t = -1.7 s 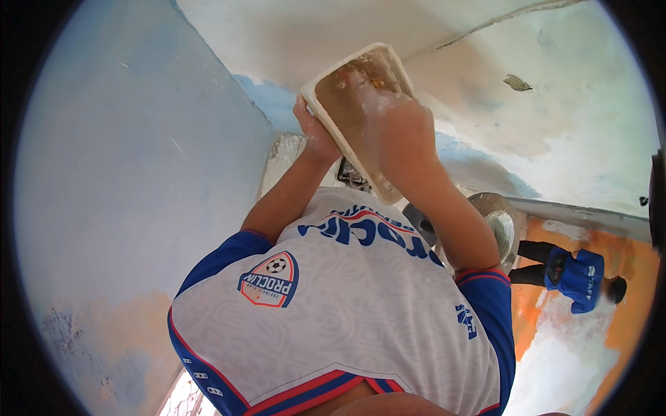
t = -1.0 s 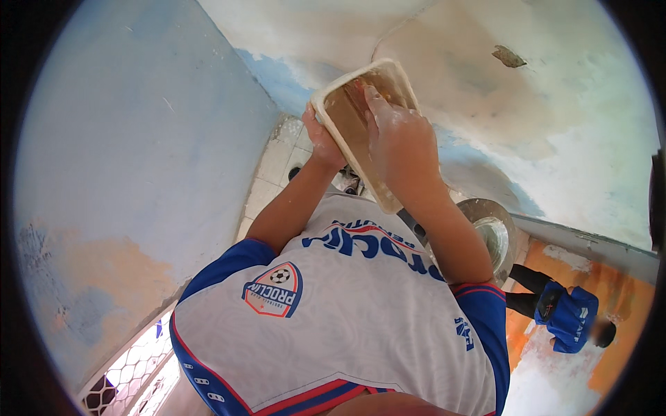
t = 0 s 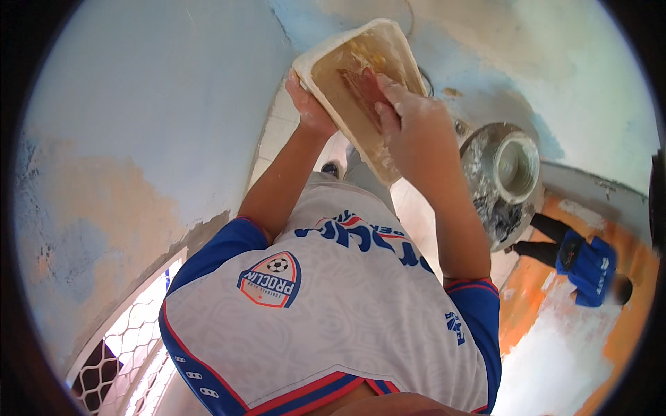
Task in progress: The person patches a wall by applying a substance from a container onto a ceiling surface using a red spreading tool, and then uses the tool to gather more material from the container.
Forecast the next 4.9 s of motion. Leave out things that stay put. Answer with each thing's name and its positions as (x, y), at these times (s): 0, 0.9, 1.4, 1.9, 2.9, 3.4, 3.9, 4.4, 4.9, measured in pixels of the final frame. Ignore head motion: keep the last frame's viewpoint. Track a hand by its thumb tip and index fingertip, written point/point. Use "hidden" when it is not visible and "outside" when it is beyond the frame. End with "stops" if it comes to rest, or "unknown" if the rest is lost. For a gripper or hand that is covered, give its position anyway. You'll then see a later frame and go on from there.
cream rectangular plastic container: (360, 94) (413, 161) (421, 170) (335, 125) (328, 113) (316, 113) (310, 105) (320, 109) (293, 108)
red plastic putty spreader: (366, 94) (427, 195) (486, 204) (380, 153) (328, 159) (393, 176) (326, 179) (367, 92) (365, 92)
left hand: (288, 71)/(338, 48) (332, 148)/(384, 113) (361, 172)/(395, 138) (272, 134)/(306, 104) (276, 119)/(301, 96) (262, 122)/(293, 93) (255, 116)/(280, 91) (255, 100)/(294, 81) (230, 99)/(269, 76)
right hand: (386, 103)/(381, 80) (439, 210)/(444, 184) (496, 224)/(508, 193) (400, 182)/(402, 171) (355, 186)/(348, 171) (416, 212)/(423, 204) (360, 210)/(352, 205) (408, 106)/(410, 88) (402, 104)/(412, 84)

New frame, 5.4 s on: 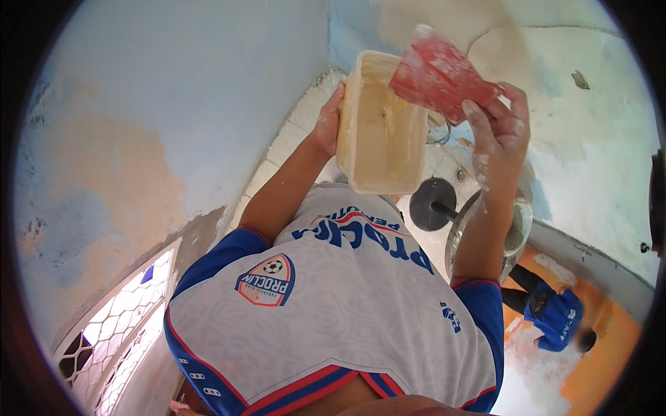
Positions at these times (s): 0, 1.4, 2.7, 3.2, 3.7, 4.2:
cream rectangular plastic container: (383, 125) (377, 22) hidden (397, 13) outside outside
red plastic putty spreader: (439, 77) outside (419, 18) (453, 8) outside outside
left hand: (337, 81)/(376, 82) outside unknown
right hand: (472, 104)/(494, 84) outside (445, 43)/(443, 19) (481, 33)/(480, 9) (557, 1)/outside outside

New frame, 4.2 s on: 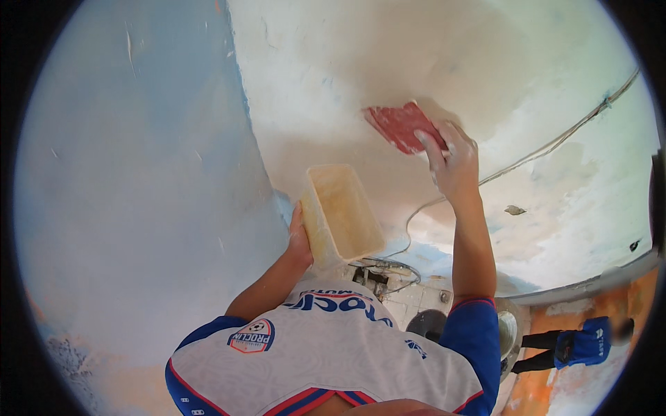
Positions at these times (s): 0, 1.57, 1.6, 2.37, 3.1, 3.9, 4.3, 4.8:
cream rectangular plastic container: (340, 215) (309, 213) (308, 213) (288, 208) (271, 204) (268, 199) (278, 203) (280, 205)
red plastic putty spreader: (404, 127) (447, 117) (455, 117) (415, 143) (394, 151) (379, 142) (384, 134) (445, 109)
left hand: (298, 202)/(329, 195) (270, 199)/(300, 196) (269, 199)/(299, 196) unknown
right hand: (420, 136)/(427, 126) (459, 132)/(461, 124) (453, 137)/(455, 131) (428, 159)/(433, 155) (426, 156)/(429, 152) (407, 150)/(410, 146) (404, 148)/(408, 140) (442, 129)/(449, 124)

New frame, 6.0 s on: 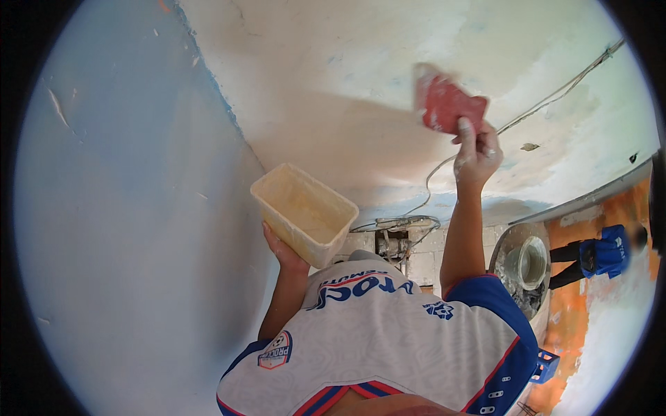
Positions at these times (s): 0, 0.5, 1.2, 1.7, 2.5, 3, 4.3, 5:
cream rectangular plastic container: (304, 213) (309, 214) (307, 219) hidden hidden (319, 202) (348, 188) (368, 188)
red plastic putty spreader: (451, 106) (403, 112) (416, 100) (441, 96) (451, 98) (422, 122) (434, 184) (389, 197)
right hand: (454, 120)/(455, 116) (426, 121)/(430, 112) (439, 111)/(440, 104) (450, 113)/(453, 108) (462, 121)/(464, 115) (438, 127)/(441, 117) (455, 208)/(459, 200) (415, 224)/(405, 216)

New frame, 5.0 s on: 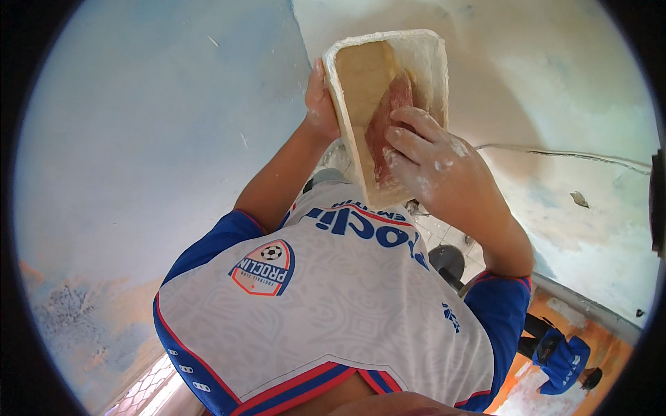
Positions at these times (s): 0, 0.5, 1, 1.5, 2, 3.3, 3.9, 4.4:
cream rectangular plastic container: (386, 114) (382, 112) (369, 110) (351, 96) (356, 108) (342, 99) stops
red plastic putty spreader: (392, 127) (383, 107) (364, 98) (388, 80) (502, 44) (512, 56) (499, 47) (518, 47)
left hand: (313, 59)/(367, 51) (315, 59)/(365, 48) (301, 61)/(359, 49) (294, 61)/(339, 49) (302, 76)/(343, 70) (287, 75)/(324, 67) stops
right hand: (406, 175)/(398, 158) (401, 159)/(390, 138) (387, 148)/(377, 129) (410, 125)/(412, 108) (529, 71)/(537, 63) (538, 83)/(542, 81) (542, 81)/(545, 77) (550, 76)/(553, 74)

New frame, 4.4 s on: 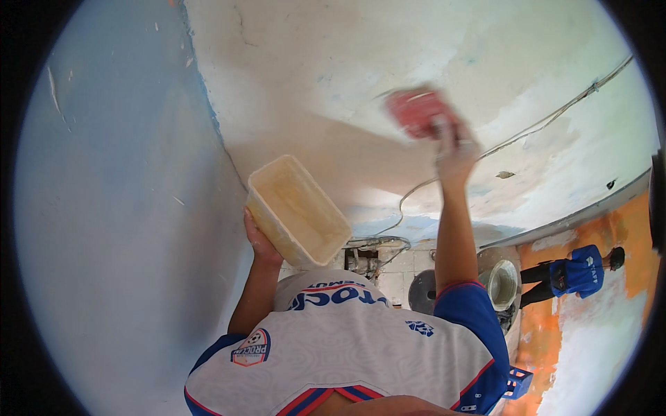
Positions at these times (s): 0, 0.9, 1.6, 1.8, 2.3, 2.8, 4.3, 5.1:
cream rectangular plastic container: (298, 211) (297, 214) (298, 215) (300, 215) (303, 216) (303, 218) (309, 220) (308, 222)
red plastic putty spreader: (420, 112) (480, 127) (452, 132) (434, 138) (435, 135) (437, 133) (421, 123) (458, 108)
left hand: (245, 209)/(271, 190) (244, 213)/(270, 195) (246, 214)/(272, 198) (247, 212)/(272, 195) (251, 212)/(278, 195) (252, 214)/(277, 198) (259, 220)/(283, 202) unknown
right hand: (449, 123)/(450, 117) (479, 143)/(478, 140) (461, 145)/(464, 140) (451, 151)/(456, 145) (448, 144)/(452, 141) (459, 142)/(459, 137) (441, 131)/(442, 124) (475, 123)/(475, 119)

